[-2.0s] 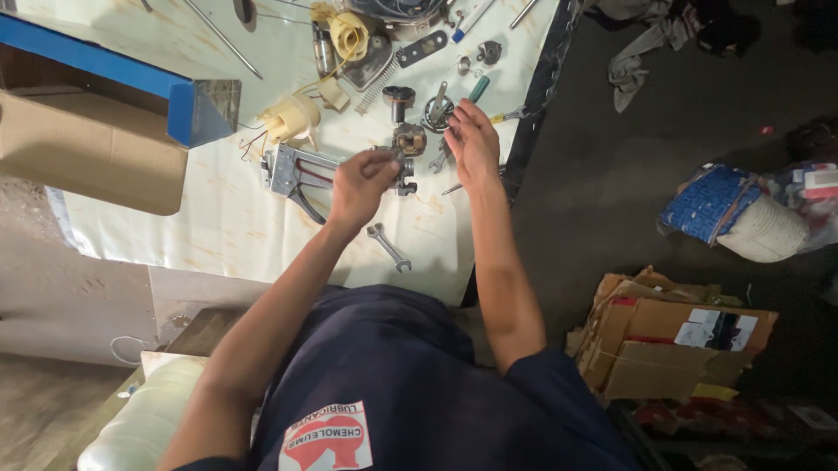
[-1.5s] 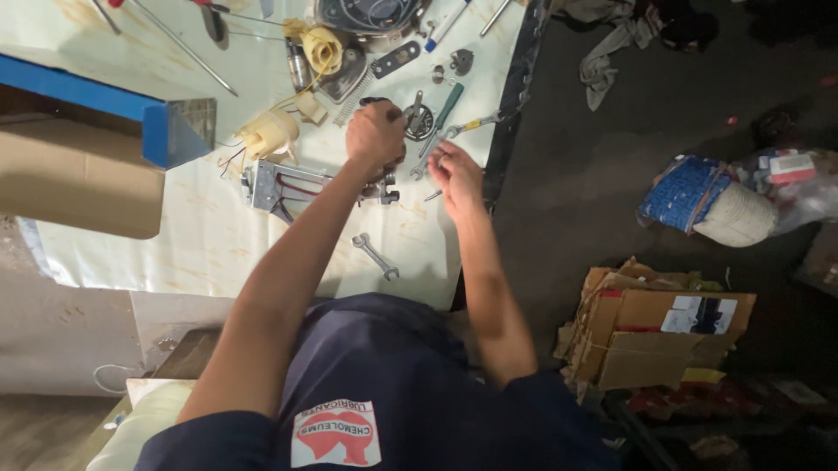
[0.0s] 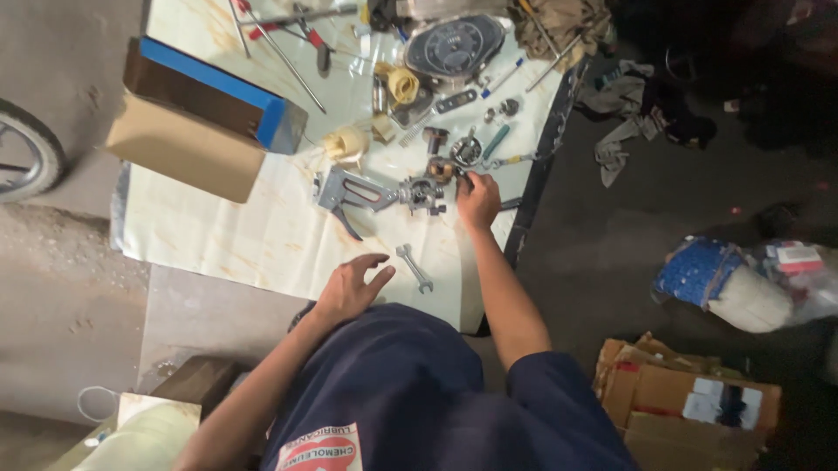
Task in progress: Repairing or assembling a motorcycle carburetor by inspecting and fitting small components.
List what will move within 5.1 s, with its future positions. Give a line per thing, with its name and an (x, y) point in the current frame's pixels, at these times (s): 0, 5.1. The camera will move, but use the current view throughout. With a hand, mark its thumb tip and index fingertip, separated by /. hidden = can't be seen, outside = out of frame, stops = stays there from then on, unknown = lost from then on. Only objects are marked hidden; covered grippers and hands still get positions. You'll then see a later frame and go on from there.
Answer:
right hand: (459, 182)/(467, 176) (391, 246)/(389, 245)

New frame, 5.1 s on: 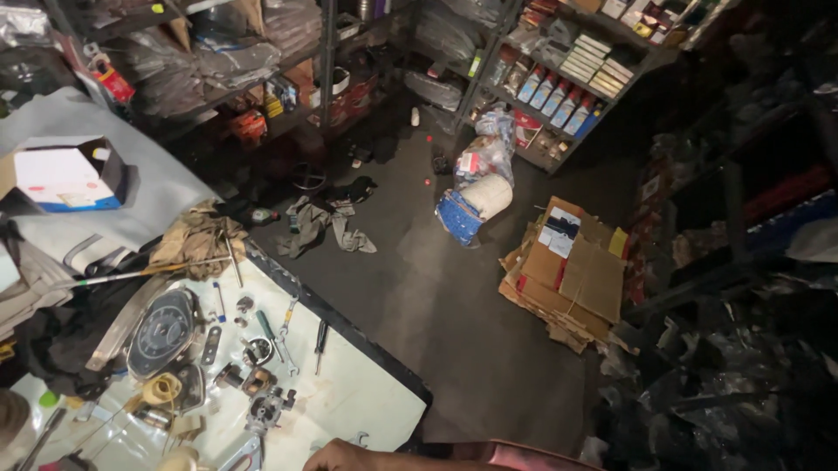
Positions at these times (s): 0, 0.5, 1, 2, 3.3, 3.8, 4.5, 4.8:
small black and metal carburetor valve: hidden hidden hidden (307, 422) (303, 438) outside outside outside
right hand: outside outside outside (321, 403)/(326, 440) (316, 427)/(314, 462) (287, 441)/(297, 440) (105, 370)/(104, 365) (103, 375)/(103, 361)

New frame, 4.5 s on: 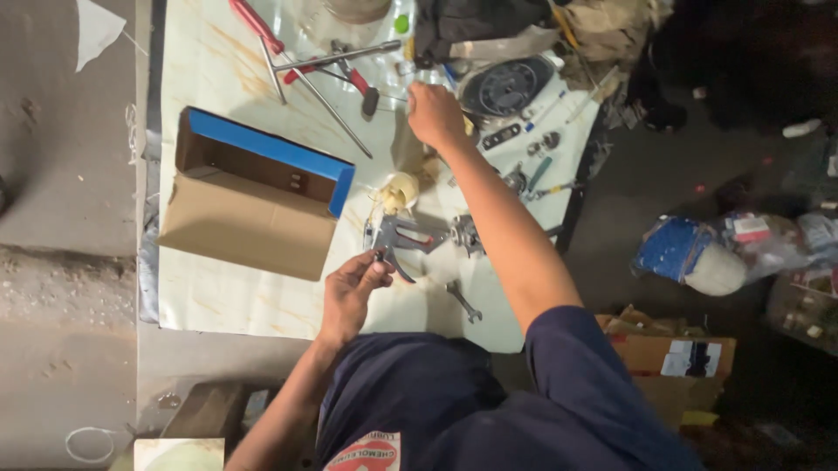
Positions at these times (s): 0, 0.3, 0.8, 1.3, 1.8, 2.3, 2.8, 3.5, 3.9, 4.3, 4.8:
small black and metal carburetor valve: (380, 256) (374, 254) (387, 247) (440, 323) (468, 408) (463, 451) (477, 442) (476, 431) (481, 422) (481, 438) (481, 467)
short flat metal blade: hidden hidden (461, 141) (487, 338) (487, 448) hidden hidden (485, 432) (509, 404) (497, 364) (486, 327)
left hand: (381, 266)/(384, 252) (376, 261)/(378, 249) (388, 256)/(390, 236) (443, 343)/(441, 321) (472, 431)/(462, 405) (457, 459)/(452, 439) (469, 458)/(468, 439) (469, 449)/(468, 430) (474, 442)/(480, 420) (466, 445)/(485, 449) outside/(473, 470)
right hand: (410, 99)/(412, 92) (397, 90)/(408, 76) (465, 159)/(461, 137) (500, 338)/(491, 325) (506, 443)/(504, 450) (485, 466)/(483, 447) (487, 454)/(489, 436) (490, 436)/(487, 422) (527, 409)/(526, 393) (464, 302)/(466, 295) outside/(485, 437)

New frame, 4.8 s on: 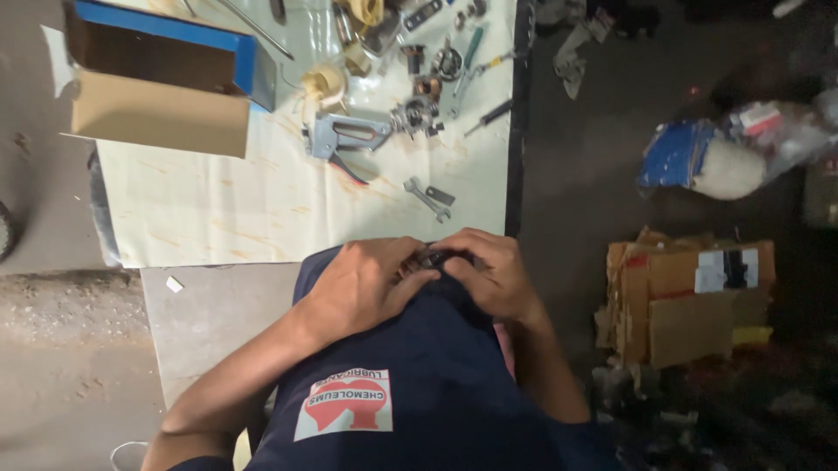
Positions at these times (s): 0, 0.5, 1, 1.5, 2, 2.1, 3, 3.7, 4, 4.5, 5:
small black and metal carburetor valve: (432, 259) (470, 300) (505, 284) (517, 275) hidden hidden hidden (522, 297) (527, 298) (526, 286) (520, 282)
left hand: (431, 279)/(422, 257) (463, 311)/(475, 287) (507, 296)/(516, 274) (517, 281)/(525, 265) (515, 269)/(502, 267) (516, 276)/(497, 283) (513, 293)/(488, 311) (521, 295)/(528, 291) (523, 289)/(537, 297) (521, 270)/(539, 280) (511, 281)/(481, 294)
right hand: (451, 259)/(439, 243) (478, 293)/(473, 285) (515, 294)/(505, 282) (517, 283)/(520, 281) (518, 264)/(509, 285) (517, 281)/(515, 303) (507, 325)/(506, 316) (529, 307)/(491, 284) (524, 304)/(509, 282) (520, 291)/(506, 276) (498, 294)/(508, 292)

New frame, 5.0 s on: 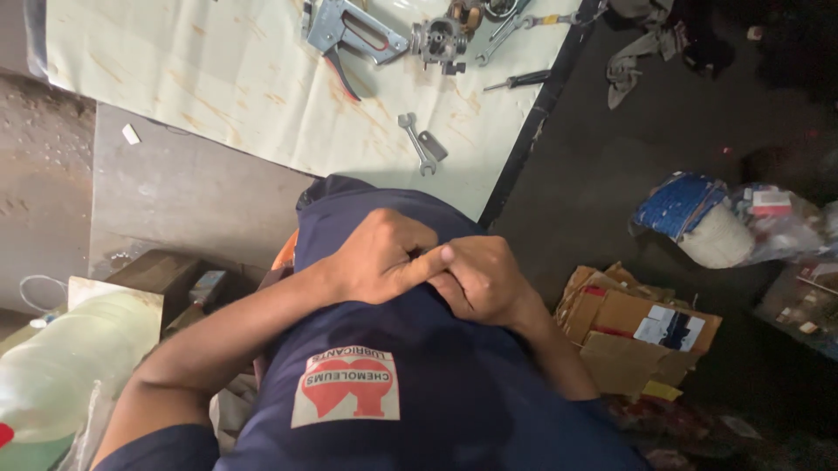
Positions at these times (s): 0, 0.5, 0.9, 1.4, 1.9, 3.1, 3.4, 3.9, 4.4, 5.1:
small black and metal carburetor valve: (456, 259) (452, 252) (448, 247) (451, 242) (396, 171) (437, 194) (438, 196) (441, 203) (451, 212) (450, 215)
short flat metal blade: (432, 145) (432, 145) (432, 145) (432, 145) (437, 145) (450, 204) (446, 209) (447, 216) (460, 223) (465, 223)
left hand: (447, 255)/(412, 259) (450, 241)/(411, 280) (442, 228)/(428, 256) (442, 238)/(427, 245) (393, 184)/(391, 167) (440, 217)/(422, 194) (435, 211)/(424, 199) (437, 220)/(426, 211) (448, 234)/(432, 223) (449, 237)/(438, 226)
right hand: (429, 266)/(442, 269) (429, 272)/(437, 263) (437, 251)/(452, 240) (434, 244)/(450, 230) (447, 147)/(451, 140) (460, 208)/(464, 206) (456, 213)/(458, 204) (455, 216)/(460, 206) (448, 217)/(465, 181) (466, 220)/(456, 195)

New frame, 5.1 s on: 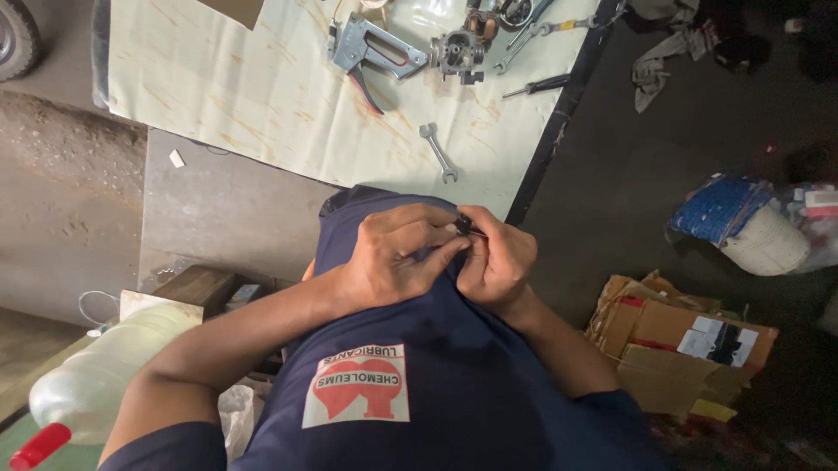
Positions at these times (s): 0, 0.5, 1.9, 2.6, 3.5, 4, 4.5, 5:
small black and metal carburetor valve: (462, 225) (458, 215) (449, 218) (432, 201) hidden hidden hidden (425, 234)
short flat metal blade: (477, 233) (468, 228) (457, 227) hidden (478, 182) stops
left hand: (461, 247)/(450, 237) (456, 235)/(444, 221) (440, 230)/(449, 210) (423, 198)/(441, 190) (453, 268)/(436, 253) (444, 240)/(425, 245) (450, 243)/(420, 250) (409, 214)/(397, 240)
right hand: (480, 230)/(467, 206) (477, 222)/(468, 194) (459, 227)/(455, 219) (473, 177)/(482, 165) (451, 249)/(438, 274) (447, 246)/(439, 246) (435, 246)/(445, 235) (396, 232)/(421, 229)

